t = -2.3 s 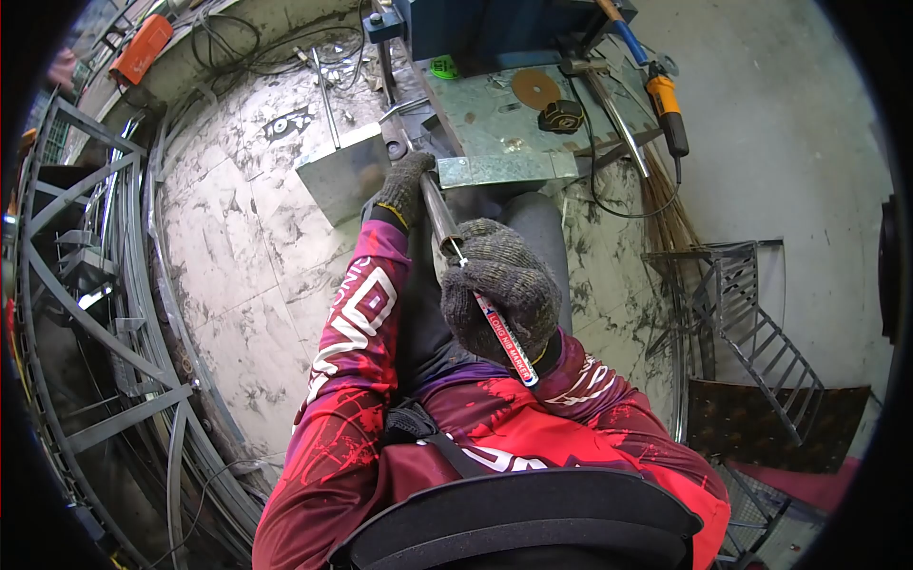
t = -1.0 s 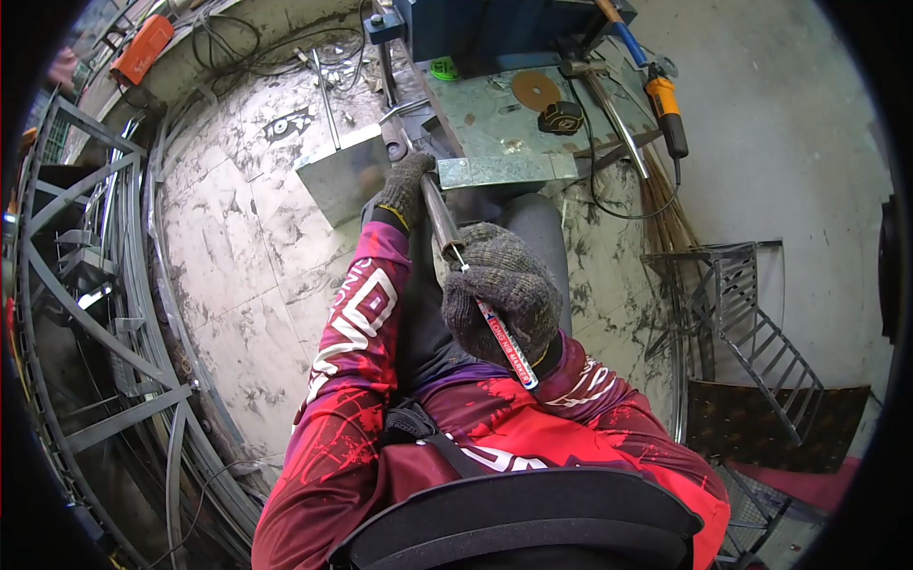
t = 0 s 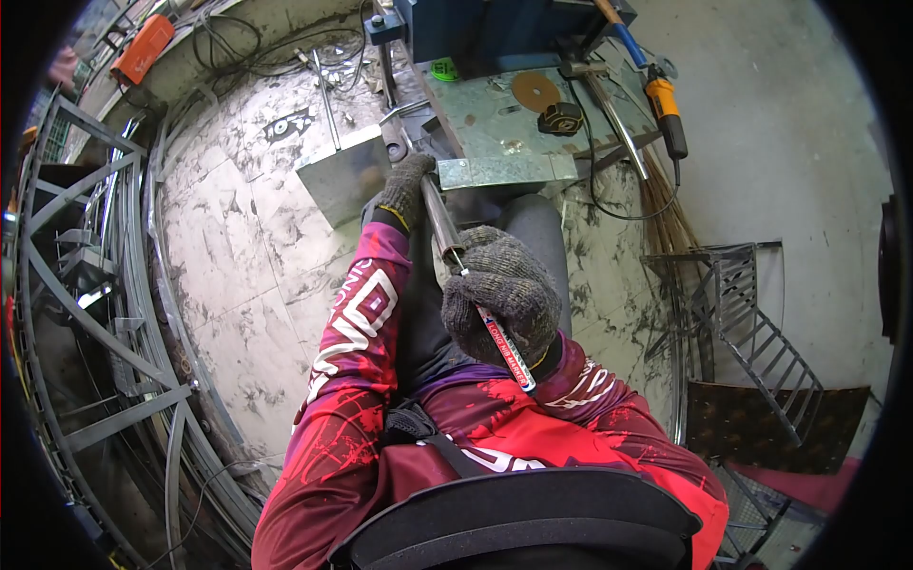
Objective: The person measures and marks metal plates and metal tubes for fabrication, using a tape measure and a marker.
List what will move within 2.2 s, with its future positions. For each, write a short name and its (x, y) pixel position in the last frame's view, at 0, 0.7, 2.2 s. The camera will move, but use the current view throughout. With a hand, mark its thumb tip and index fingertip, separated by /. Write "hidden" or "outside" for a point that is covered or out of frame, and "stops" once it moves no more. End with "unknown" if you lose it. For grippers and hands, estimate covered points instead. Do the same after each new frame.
red and white marker: (499, 336) (504, 338) (552, 300)
right hand: (439, 299)/(454, 287) (444, 302)/(458, 292) (476, 279)/(497, 255)

